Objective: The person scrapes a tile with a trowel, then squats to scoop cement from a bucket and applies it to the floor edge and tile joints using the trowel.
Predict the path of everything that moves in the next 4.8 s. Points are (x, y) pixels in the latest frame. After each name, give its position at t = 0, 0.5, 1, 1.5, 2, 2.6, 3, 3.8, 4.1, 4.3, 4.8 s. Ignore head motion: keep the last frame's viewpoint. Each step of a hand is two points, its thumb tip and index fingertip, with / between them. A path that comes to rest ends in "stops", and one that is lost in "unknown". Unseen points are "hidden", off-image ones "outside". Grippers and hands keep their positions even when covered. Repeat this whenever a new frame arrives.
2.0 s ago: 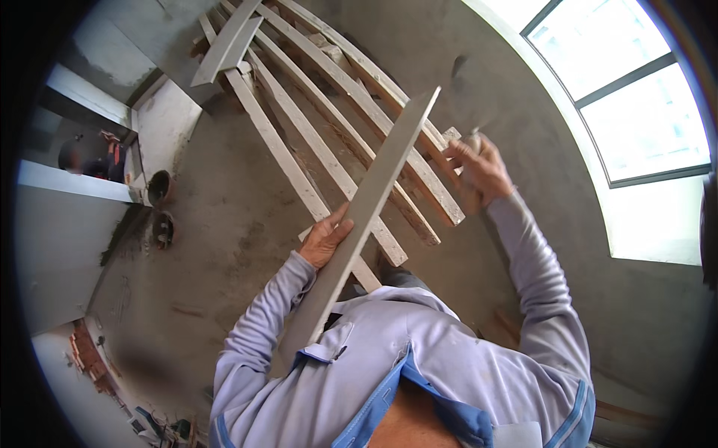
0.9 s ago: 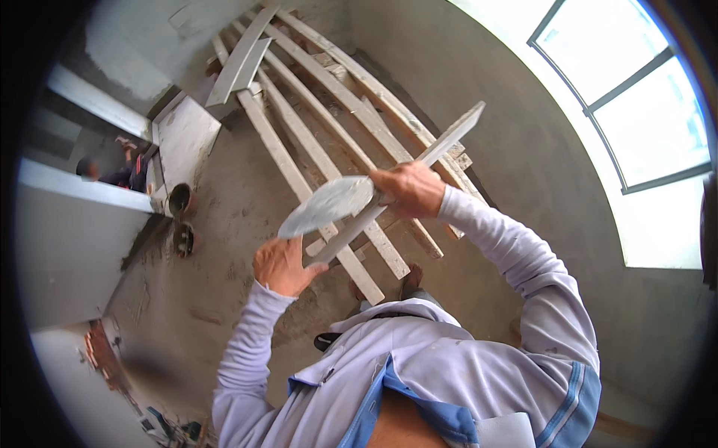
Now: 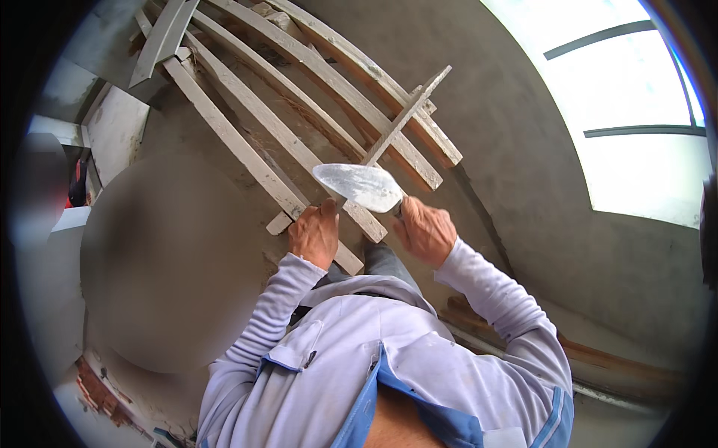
long grey tile strip: (387, 137) (384, 140) (381, 137) (380, 135) (379, 137) (382, 134) (380, 135) (364, 134) (369, 130) (351, 133) (333, 162)
steel trowel with pale wooden handle: (365, 187) (440, 94) (404, 118) (403, 105) (401, 120) (419, 86) (423, 84) (480, 64) (475, 78) (467, 59) (451, 55)
left hand: (335, 218)/(328, 207) (333, 211)/(325, 207) (330, 215)/(322, 209) (325, 216)/(318, 209) (326, 217)/(319, 209) (325, 218)/(319, 208) (324, 217)/(318, 205) (313, 220)/(301, 208) (329, 204)/(319, 176) (325, 203)/(311, 189) (322, 214)/(310, 209)
right hand: (400, 216)/(412, 209) (450, 136)/(453, 136) (446, 133)/(449, 128) (441, 139)/(443, 137) (436, 149)/(446, 142) (442, 120)/(455, 125) (442, 113)/(453, 118) (476, 91)/(480, 91) (478, 105)/(473, 111) (478, 94)/(472, 105) (479, 94)/(470, 97)

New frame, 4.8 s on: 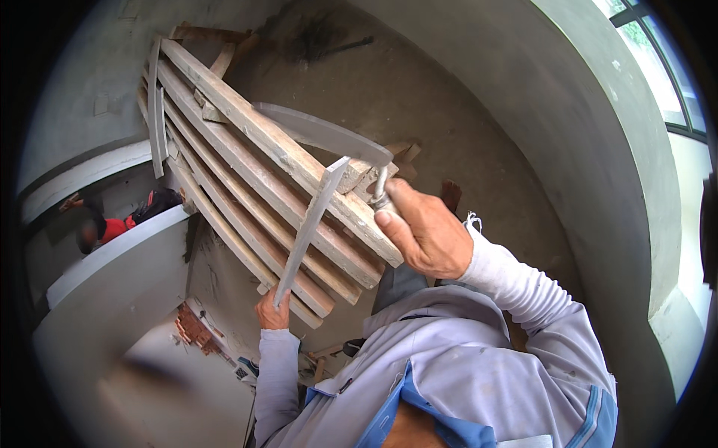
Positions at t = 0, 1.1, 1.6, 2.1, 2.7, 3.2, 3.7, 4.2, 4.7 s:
long grey tile strip: (309, 230) (314, 213) (207, 304) (211, 293) (236, 291) (241, 273) (243, 275) (243, 276) (246, 286)
steel trowel with pale wooden handle: (337, 139) (373, 111) (341, 346) (254, 376) (257, 363) (265, 384) (252, 377) (243, 391) (236, 376)
left hand: (286, 292)/(281, 284) (292, 282)/(286, 277) (158, 316)/(159, 295) (213, 315)/(211, 307) (233, 311)/(233, 303) (235, 299)/(233, 291) (236, 302)/(233, 294) (237, 306)/(236, 298) (240, 312)/(239, 307)
right hand: (380, 216)/(384, 206) (393, 157)/(407, 168) (331, 362)/(332, 326) (294, 389)/(278, 383) (304, 382)/(301, 371) (284, 390)/(284, 386) (281, 385)/(279, 380) (280, 399)/(280, 394) (280, 389)/(282, 380)

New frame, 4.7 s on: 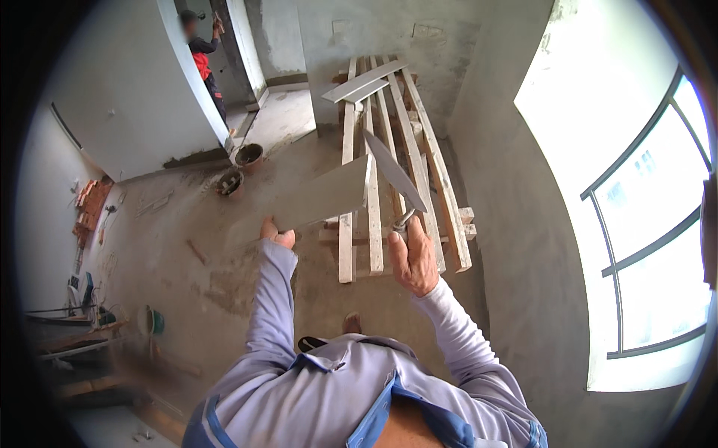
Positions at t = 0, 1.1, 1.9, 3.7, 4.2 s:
steel trowel with pale wooden handle: (398, 179) (380, 174) (382, 179) (413, 206) (401, 216)
right hand: (386, 232)/(396, 228) (382, 232)/(396, 232) (384, 233)/(401, 235) (405, 258)/(408, 253) (400, 260)/(408, 253)

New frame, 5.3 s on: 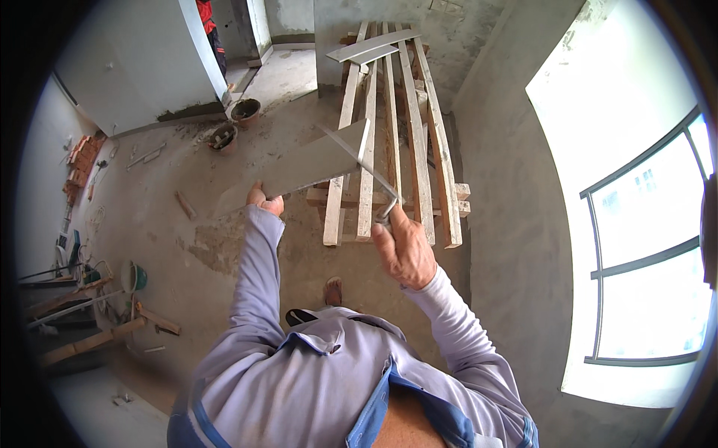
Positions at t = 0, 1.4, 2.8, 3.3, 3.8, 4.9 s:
long grey tile strip: (298, 168) (230, 108) (411, 131) (411, 135) (403, 125) (403, 125)
steel trowel with pale wooden handle: (370, 170) (283, 94) (418, 137) (420, 144) (381, 71) (347, 110)
long grey tile strip: (372, 44) (372, 44) (372, 44) (370, 47) (374, 31) (375, 76)
left hand: (258, 176)/(260, 175) (216, 97)/(221, 104) (335, 66)/(340, 71) (346, 60)/(349, 64) (359, 28)/(362, 33) (407, 60)/(414, 60)
right hand: (378, 232)/(389, 225) (260, 139)/(274, 122) (381, 150)/(393, 152) (384, 152)/(394, 158) (353, 69)/(360, 75) (328, 117)/(337, 130)

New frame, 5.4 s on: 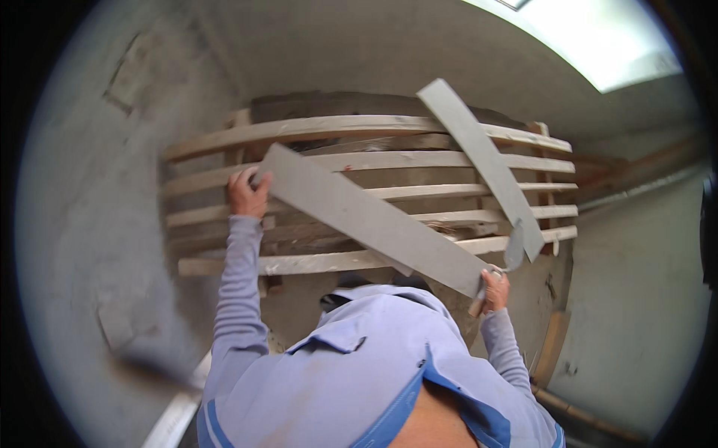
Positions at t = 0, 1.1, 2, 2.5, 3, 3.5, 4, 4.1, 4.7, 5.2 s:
steel trowel with pale wooden handle: (514, 250) (565, 228) (573, 263) (568, 202) (561, 201) stops
long grey tile strip: (376, 224) (493, 170) (516, 197) stops
short grey tile piece: (395, 264) (395, 264) (473, 183) (509, 177) (520, 191) hidden hidden hidden hidden (516, 188)
left hand: (268, 176)/(255, 170) (416, 60)/(390, 70) (421, 186)/(467, 155) (462, 174)/(502, 162) (470, 168)/(512, 150) (551, 302)/(556, 301) (468, 304)/(470, 302) (470, 323)/(469, 317) (431, 379)/(423, 382) (384, 371)/(380, 366)
right hand: (483, 271)/(490, 266) (538, 240)/(545, 245) (542, 271)/(547, 269) (549, 228)/(558, 221) (532, 278)/(542, 279) (398, 336)/(389, 334) (422, 372)/(421, 359) (423, 374)/(425, 363) (397, 367)/(396, 366) (340, 377)/(342, 372)

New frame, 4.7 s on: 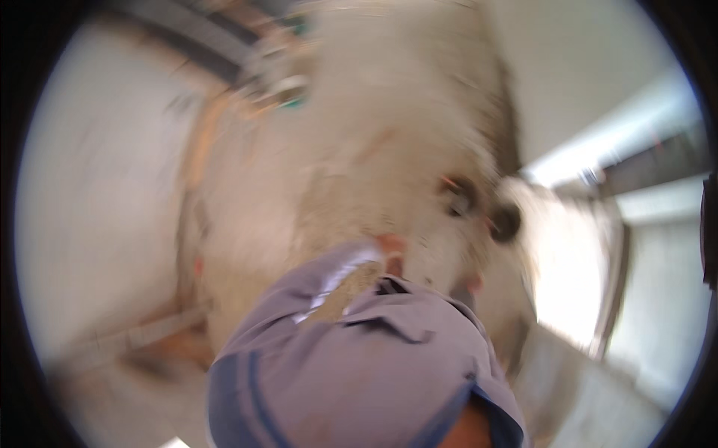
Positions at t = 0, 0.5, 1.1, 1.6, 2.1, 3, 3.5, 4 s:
left hand: (396, 254)/(407, 247) (456, 310)/(456, 307) (484, 300)/(479, 304) (488, 282)/(481, 282) (498, 288)/(494, 290) (519, 328)/(516, 325) (524, 298)/(521, 297) (517, 249)/(512, 251)
right hand: (443, 318)/(440, 306) (497, 300)/(492, 295) (513, 296)/(508, 293) (514, 289)/(512, 288) (530, 284)/(526, 282) (554, 312)/(549, 311) (551, 274)/(547, 271) (543, 225)/(539, 226)

